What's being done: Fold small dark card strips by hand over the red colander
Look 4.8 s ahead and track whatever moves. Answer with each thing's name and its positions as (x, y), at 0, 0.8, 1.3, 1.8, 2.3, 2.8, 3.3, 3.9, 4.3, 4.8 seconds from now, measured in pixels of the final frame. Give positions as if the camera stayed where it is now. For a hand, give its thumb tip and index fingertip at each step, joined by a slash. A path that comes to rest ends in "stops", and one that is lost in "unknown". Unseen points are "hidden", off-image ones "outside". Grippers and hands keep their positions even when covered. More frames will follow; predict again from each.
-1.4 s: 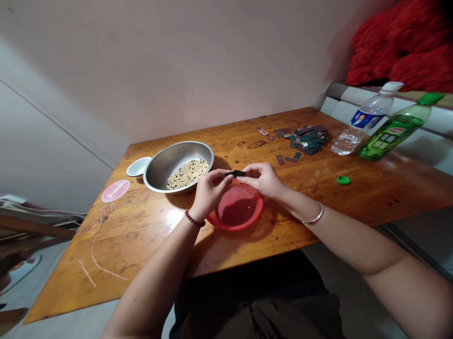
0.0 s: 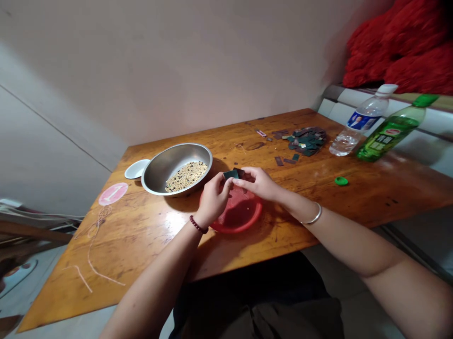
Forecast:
left hand: (235, 179)/(233, 184) (241, 182)/(238, 182) (238, 181)/(235, 184) (235, 182)/(232, 181) (239, 182)/(239, 181) (242, 186)/(238, 182) (239, 182)/(235, 182) (236, 178)/(236, 184) (240, 182)/(238, 182) (238, 182)/(236, 172)
right hand: (233, 182)/(236, 184) (237, 178)/(243, 190) (238, 175)/(241, 190) (239, 175)/(238, 185) (238, 173)/(233, 175) (235, 180)/(234, 178) (234, 179)/(232, 178) (236, 178)/(238, 178) (237, 174)/(238, 177) (238, 171)/(241, 174)

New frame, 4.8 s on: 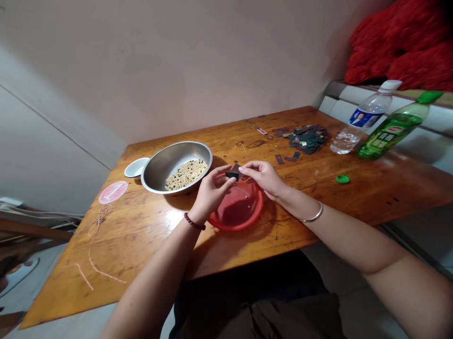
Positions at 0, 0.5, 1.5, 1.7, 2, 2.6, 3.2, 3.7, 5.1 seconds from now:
left hand: (238, 180)/(236, 170) (232, 181)/(233, 184) (242, 200)/(247, 197) (245, 201)/(247, 202) (246, 203)/(248, 203) (246, 205)/(245, 208) (230, 175)/(229, 174) (234, 179)/(229, 180) (232, 181)/(233, 179)
right hand: (238, 169)/(240, 172) (245, 163)/(247, 166) (241, 167)/(241, 167) (241, 168)/(242, 168) (241, 168)/(242, 168) (240, 169)/(241, 169) (242, 166)/(242, 166) (238, 170)/(239, 171) (235, 174)/(231, 185)

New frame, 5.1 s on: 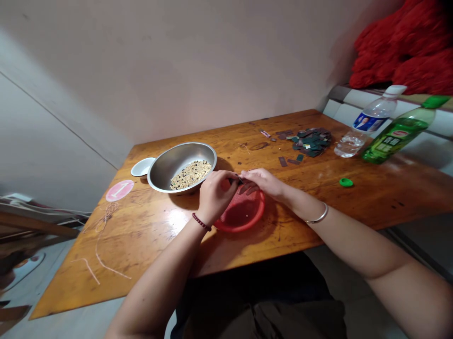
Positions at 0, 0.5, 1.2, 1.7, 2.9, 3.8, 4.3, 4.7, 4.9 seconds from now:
right hand: (240, 175)/(234, 185) (241, 178)/(234, 177) (240, 177)/(235, 176) (238, 179)/(234, 178) (237, 178)/(231, 174) (237, 178)/(230, 174) (240, 177)/(235, 176) (237, 180)/(233, 178) (237, 180)/(232, 178)

